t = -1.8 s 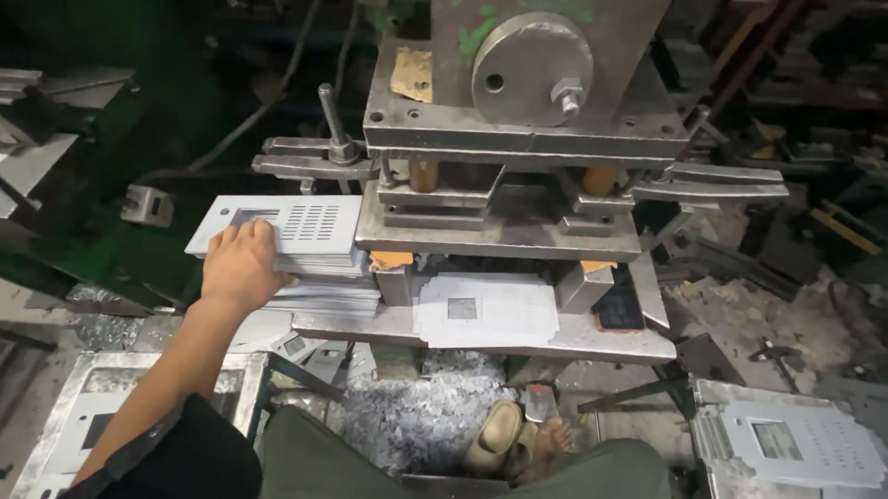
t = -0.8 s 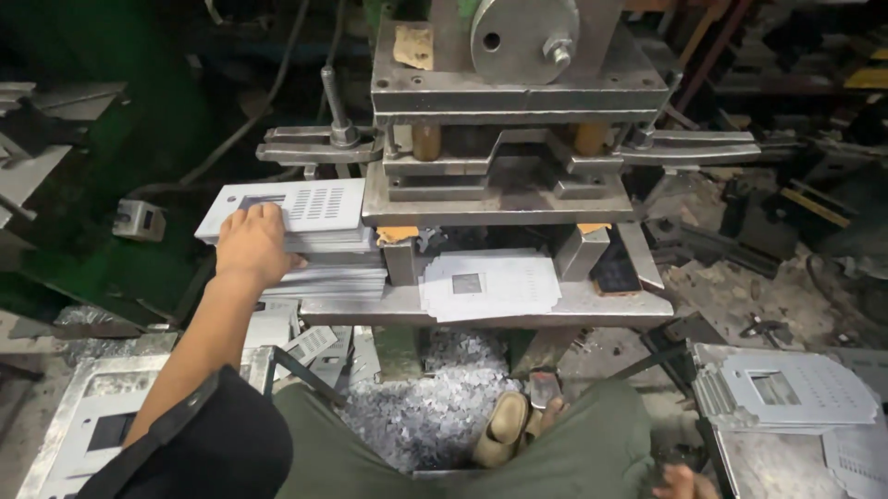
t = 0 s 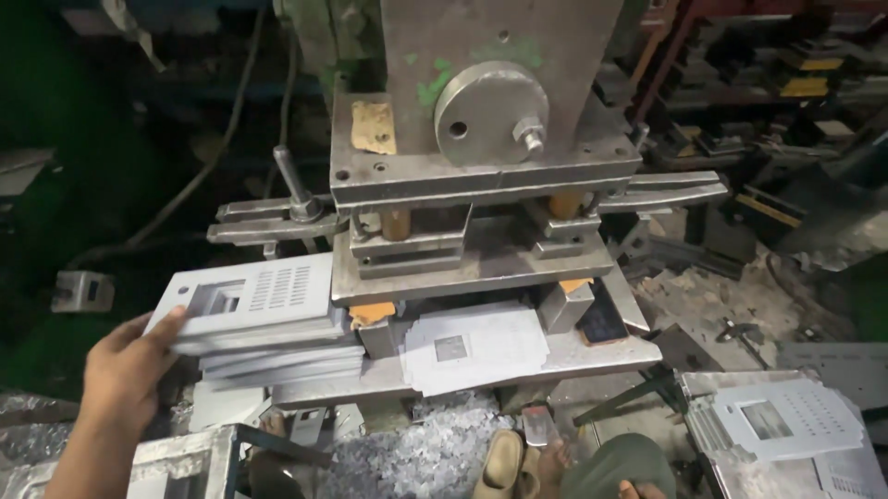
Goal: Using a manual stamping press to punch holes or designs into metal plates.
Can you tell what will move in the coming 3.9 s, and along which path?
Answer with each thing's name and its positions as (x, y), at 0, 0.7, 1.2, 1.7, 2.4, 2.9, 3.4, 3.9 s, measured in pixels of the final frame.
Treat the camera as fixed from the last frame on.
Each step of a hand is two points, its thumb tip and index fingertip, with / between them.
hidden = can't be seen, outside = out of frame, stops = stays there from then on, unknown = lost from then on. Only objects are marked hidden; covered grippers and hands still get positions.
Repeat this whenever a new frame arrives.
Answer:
grey slotted metal plate: (244, 294) (207, 330) (229, 337) (490, 252) (509, 222) (506, 222) stops
left hand: (176, 312)/(170, 315) (99, 392)/(129, 400) (114, 410)/(151, 407) (400, 286)/(425, 284) (306, 351)/(326, 346) (226, 351)/(225, 342) (149, 373)/(167, 378) (136, 383)/(156, 377)
right hand: (611, 468)/(616, 472) (508, 444)/(505, 440) (501, 430)/(488, 433) (509, 247)/(501, 256) (499, 232)/(493, 233) (484, 244)/(480, 244) stops

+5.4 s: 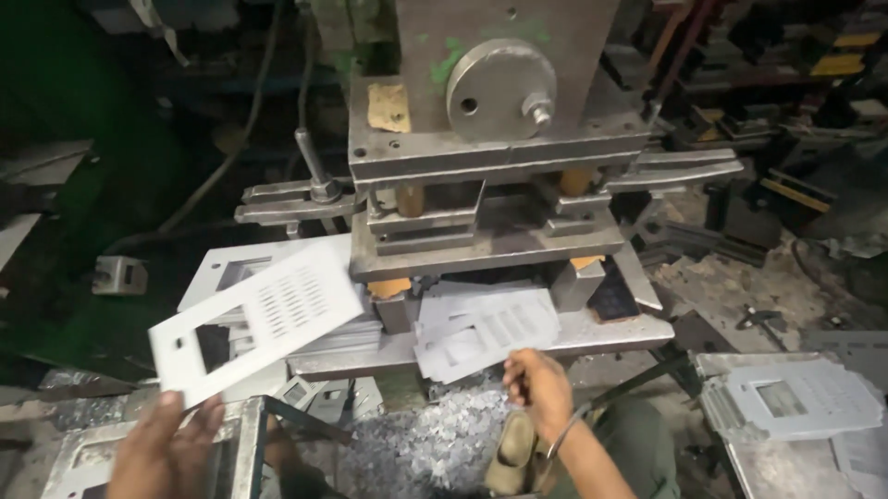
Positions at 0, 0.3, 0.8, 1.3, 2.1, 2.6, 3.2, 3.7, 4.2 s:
grey slotted metal plate: (258, 320) (434, 291) (515, 191) (513, 189) (512, 185) (511, 184) (509, 193) (502, 309) (487, 327)
grey slotted metal plate: (250, 265) (250, 265) (250, 265) (250, 265) (246, 273) (219, 298) (213, 307) (307, 319) (513, 218)
left hand: (170, 394)/(187, 387) (335, 334)/(356, 330) (418, 295)/(440, 291) (230, 350)/(245, 345) (162, 305)/(165, 301) (118, 359)/(138, 353) (114, 378)/(133, 369) (207, 375)/(230, 365) (429, 262)/(448, 262)
right hand: (517, 351)/(512, 363) (502, 353)/(495, 358) (495, 211)/(485, 215) (501, 211)/(498, 211) (496, 204)/(496, 210) (504, 210)/(498, 206) (509, 209)/(499, 199) (536, 343)/(529, 350) (519, 236)/(504, 237)

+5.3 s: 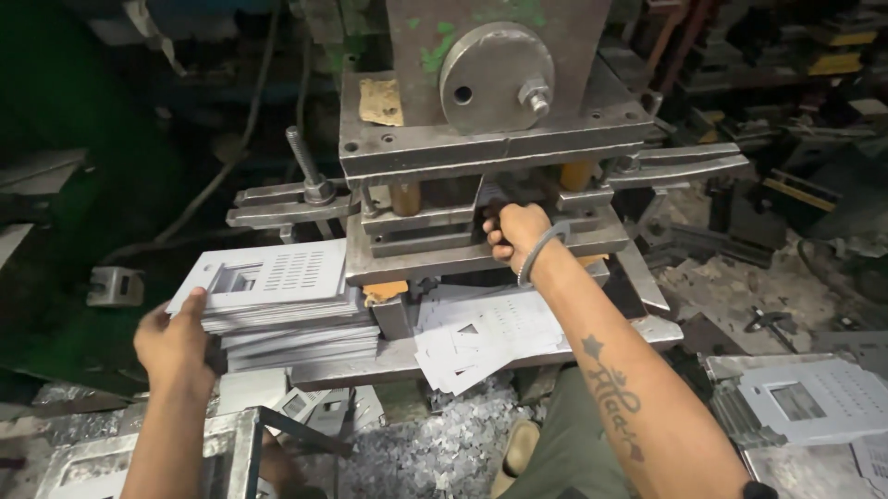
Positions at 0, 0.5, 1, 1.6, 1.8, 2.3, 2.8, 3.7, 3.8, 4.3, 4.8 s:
grey slotted metal plate: (513, 191) (506, 198) (491, 234) (491, 329) stops
grey slotted metal plate: (259, 276) (233, 286) (213, 303) (210, 309) (230, 303) (361, 277) (492, 252) (517, 198) (517, 192) (515, 192) (507, 202)
left hand: (193, 293)/(163, 297) (135, 329)/(145, 330) (112, 360)/(131, 362) (112, 385)/(131, 379) (133, 369)/(165, 364) (240, 325)/(277, 327) (414, 294)/(436, 298) (372, 372)/(391, 367) (356, 390)/(375, 384) (295, 416)/(312, 413) (98, 407)/(173, 388)
right hand: (498, 217)/(491, 215) (504, 220)/(493, 212) (522, 245)/(515, 254) (516, 358)/(504, 380) (504, 369)/(492, 388) (488, 357)/(471, 354) (518, 287)/(503, 297) (515, 211)/(511, 212) (510, 216)/(500, 204) (503, 225)/(493, 219) (499, 224)/(488, 219)

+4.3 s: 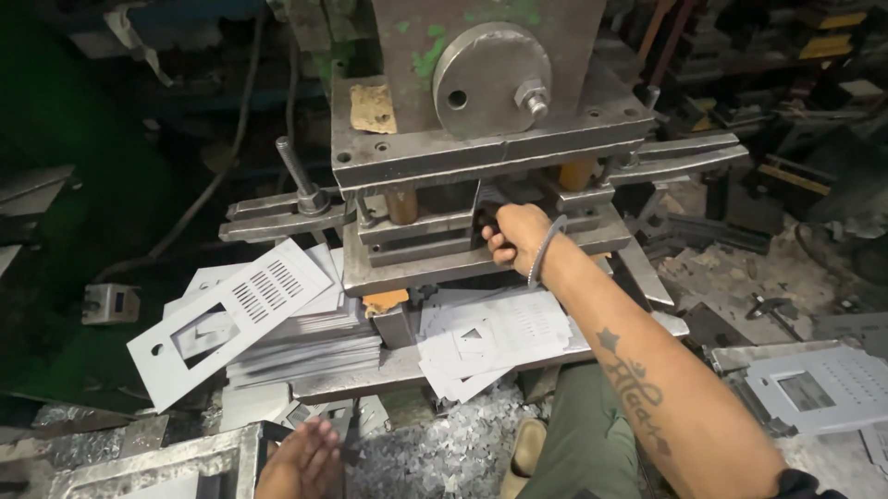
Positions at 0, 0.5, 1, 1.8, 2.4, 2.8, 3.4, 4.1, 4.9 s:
grey slotted metal plate: (509, 193) (502, 203) (496, 275) (488, 334) (488, 334) (488, 334) (488, 334) hidden hidden
grey slotted metal plate: (232, 323) (232, 323) (200, 352) (475, 268) (503, 193) (503, 193) (501, 202) (492, 324) (493, 326)
grey slotted metal plate: hidden hidden (249, 297) (249, 297) (249, 297) (249, 297) (241, 318) (297, 300) (504, 188)
left hand: (299, 427)/(316, 424) (97, 430)/(174, 407) (83, 425)/(103, 422) (371, 314)/(386, 312) (321, 428)/(344, 413) (148, 446)/(193, 438) (136, 383)/(150, 382) (196, 374)/(207, 367) (384, 352)/(408, 348)
right hand: (499, 226)/(488, 221) (494, 225)/(484, 220) (529, 307)/(522, 323) (496, 324)/(478, 313) (489, 208)/(481, 212) (486, 216)/(479, 214) (491, 218)/(483, 211) (523, 359)/(513, 371) (489, 216)/(474, 222)

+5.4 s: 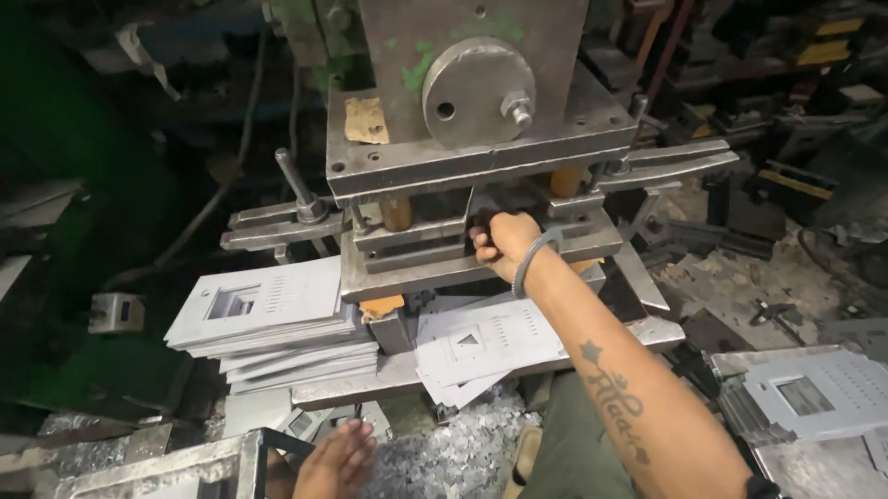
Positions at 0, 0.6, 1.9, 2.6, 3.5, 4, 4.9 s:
grey slotted metal plate: (502, 201) (507, 203) (481, 343) stops
grey slotted metal plate: (257, 301) (257, 301) (263, 297) (234, 302) (292, 312) (484, 256) (508, 190)
left hand: (341, 432)/(354, 424) (164, 324)/(182, 338) (206, 315)/(190, 315) (147, 336)/(157, 334) (188, 366)/(226, 359) (412, 308)/(436, 307) (383, 383)/(400, 378)
right hand: (490, 227)/(479, 219) (494, 228)/(482, 217) (593, 306)/(632, 266) (585, 317)/(622, 290) (490, 357)/(476, 357) (518, 286)/(508, 296) (500, 219)/(490, 210)

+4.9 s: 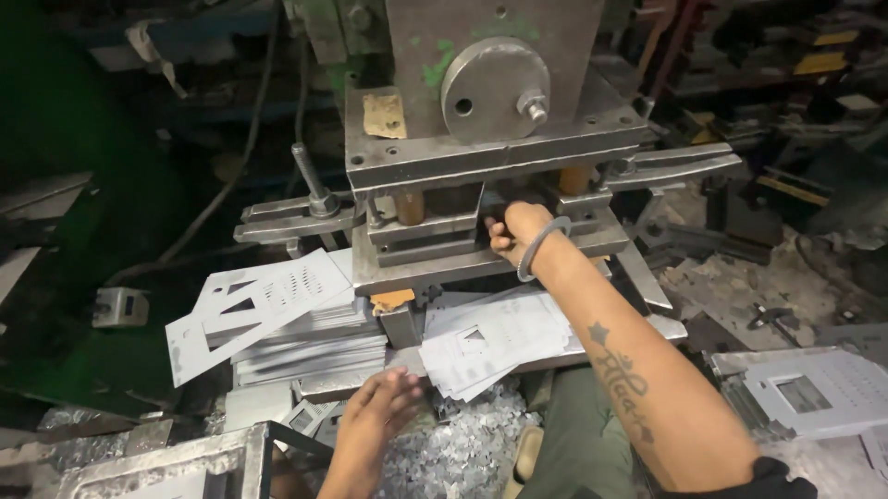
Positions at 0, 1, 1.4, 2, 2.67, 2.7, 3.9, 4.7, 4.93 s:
grey slotted metal plate: (515, 193) (505, 209) (506, 200) (488, 340) (488, 340) (488, 340) (488, 340) hidden hidden
grey slotted metal plate: (259, 315) (259, 315) (259, 315) (225, 317) (496, 229) (509, 218) (508, 208) (498, 336) (484, 357)
grey slotted metal plate: hidden hidden hidden hidden (265, 295) (265, 295) (256, 296) (283, 320) (469, 300)
left hand: (389, 378)/(406, 374) (148, 435)/(213, 406) (138, 387)/(163, 382) (145, 405)/(164, 394) (407, 292)/(428, 286) (410, 293)/(430, 287) (161, 330)/(172, 333) (185, 384)/(211, 382) (368, 338)/(387, 333)
right hand: (506, 221)/(496, 213) (497, 237)/(488, 232) (496, 220)/(496, 225) (514, 376)/(507, 397) (504, 243)/(495, 251) (503, 234)/(495, 242) (496, 228)/(492, 222) (530, 363)/(521, 378) (514, 362)/(504, 374)

